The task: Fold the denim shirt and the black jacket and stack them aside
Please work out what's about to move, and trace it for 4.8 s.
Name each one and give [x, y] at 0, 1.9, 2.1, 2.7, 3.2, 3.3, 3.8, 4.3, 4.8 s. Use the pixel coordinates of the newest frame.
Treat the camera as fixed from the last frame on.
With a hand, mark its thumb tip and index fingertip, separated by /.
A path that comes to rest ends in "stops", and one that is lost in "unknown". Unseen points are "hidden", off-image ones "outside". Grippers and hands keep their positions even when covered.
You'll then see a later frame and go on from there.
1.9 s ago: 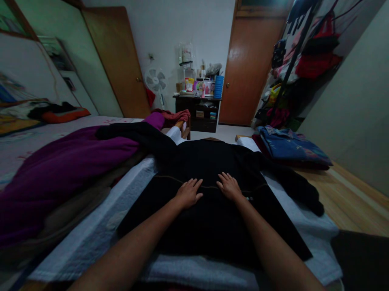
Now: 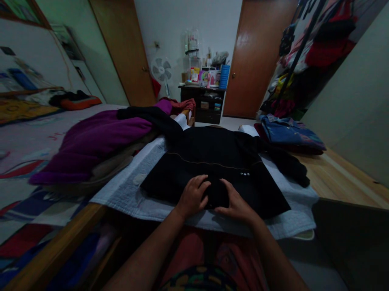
left hand: [204, 196]/[210, 184] [209, 202]/[214, 201] [208, 208]/[211, 208] [200, 205]/[210, 199] [203, 213]/[214, 203] [203, 214]/[212, 205] [218, 179]/[218, 170] [220, 181]/[218, 171] [223, 168]/[223, 160]
right hand: [218, 207]/[219, 180] [224, 192]/[220, 178] [223, 196]/[217, 184] [239, 188]/[236, 185] [266, 178]/[269, 175] [270, 179]/[272, 176] [256, 150]/[257, 156] [258, 155]/[260, 155] [258, 147]/[260, 148]

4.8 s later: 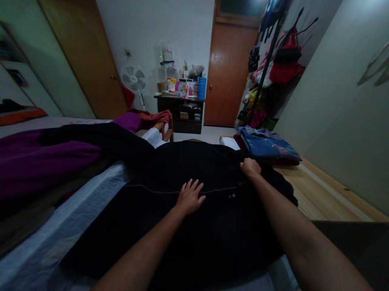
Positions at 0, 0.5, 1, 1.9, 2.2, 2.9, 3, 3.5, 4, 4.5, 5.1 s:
black jacket: [193, 182] [193, 182] [191, 184] [191, 184] [191, 184] [191, 183] [192, 183] [191, 182] [191, 182] [191, 182] [185, 182]
left hand: [204, 197]/[203, 185] [198, 180]/[197, 175] unknown
right hand: [240, 165]/[243, 165] [211, 158]/[213, 156] [210, 159]/[218, 157] [195, 165]/[200, 161] [193, 169]/[198, 164] [193, 169]/[198, 163] [193, 169]/[198, 163] [193, 169]/[198, 163] [195, 169]/[198, 163] [195, 169]/[197, 164] [166, 180]/[164, 170]

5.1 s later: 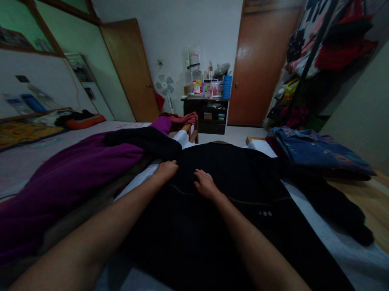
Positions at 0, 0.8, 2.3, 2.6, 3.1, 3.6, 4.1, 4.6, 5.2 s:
left hand: [175, 168]/[176, 171] [174, 161]/[176, 162] [191, 239]/[192, 239] [192, 239]/[193, 240] [193, 243]/[197, 241] [176, 184]/[180, 180] [174, 172]/[177, 169] [175, 172]/[176, 168] [195, 184]/[190, 175]
right hand: [196, 182]/[193, 172] [173, 187]/[175, 176] [258, 207]/[257, 194] [280, 194]/[284, 193] [240, 196]/[240, 185] [219, 207]/[220, 194] [225, 197]/[222, 199] [229, 194]/[226, 193] [241, 199]/[246, 189]

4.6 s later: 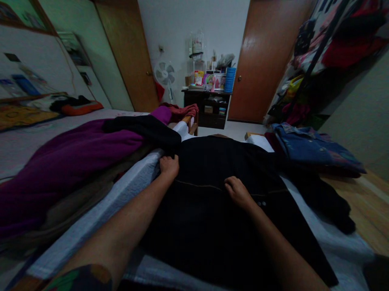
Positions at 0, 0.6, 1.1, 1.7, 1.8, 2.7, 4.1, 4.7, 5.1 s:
left hand: [174, 162]/[175, 158] [193, 174]/[188, 166] [211, 206]/[208, 189] [187, 168]/[182, 162] [186, 166]/[180, 161] [193, 163]/[185, 159] [206, 157]/[201, 151] [211, 150]/[208, 145] [204, 145]/[199, 141]
right hand: [226, 185]/[223, 184] [237, 190]/[242, 181] [224, 201]/[230, 188] [221, 200]/[224, 188] [221, 201]/[224, 188] [221, 200]/[223, 187] [224, 159]/[229, 154] [215, 149]/[218, 146] [228, 146]/[234, 144]

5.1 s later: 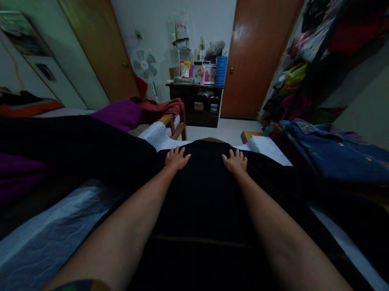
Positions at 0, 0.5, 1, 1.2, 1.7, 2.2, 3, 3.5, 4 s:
left hand: [190, 154]/[184, 148] [215, 177]/[211, 164] [205, 219]/[200, 194] [192, 227]/[186, 203] [183, 251]/[186, 225] outside/[162, 254] outside outside outside
right hand: [224, 155]/[232, 151] [217, 161]/[221, 154] [200, 185]/[203, 171] [190, 208]/[194, 188] [182, 290]/[189, 242] outside/[242, 251] outside outside outside

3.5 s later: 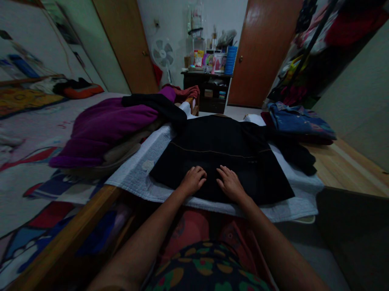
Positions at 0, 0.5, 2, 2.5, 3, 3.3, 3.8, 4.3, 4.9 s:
left hand: [204, 180]/[206, 178] [207, 182]/[209, 171] [165, 173]/[164, 156] [157, 169]/[160, 159] [156, 164]/[161, 156] [151, 160]/[158, 156] [199, 178]/[198, 171] [215, 174]/[215, 165] [232, 183]/[230, 170]

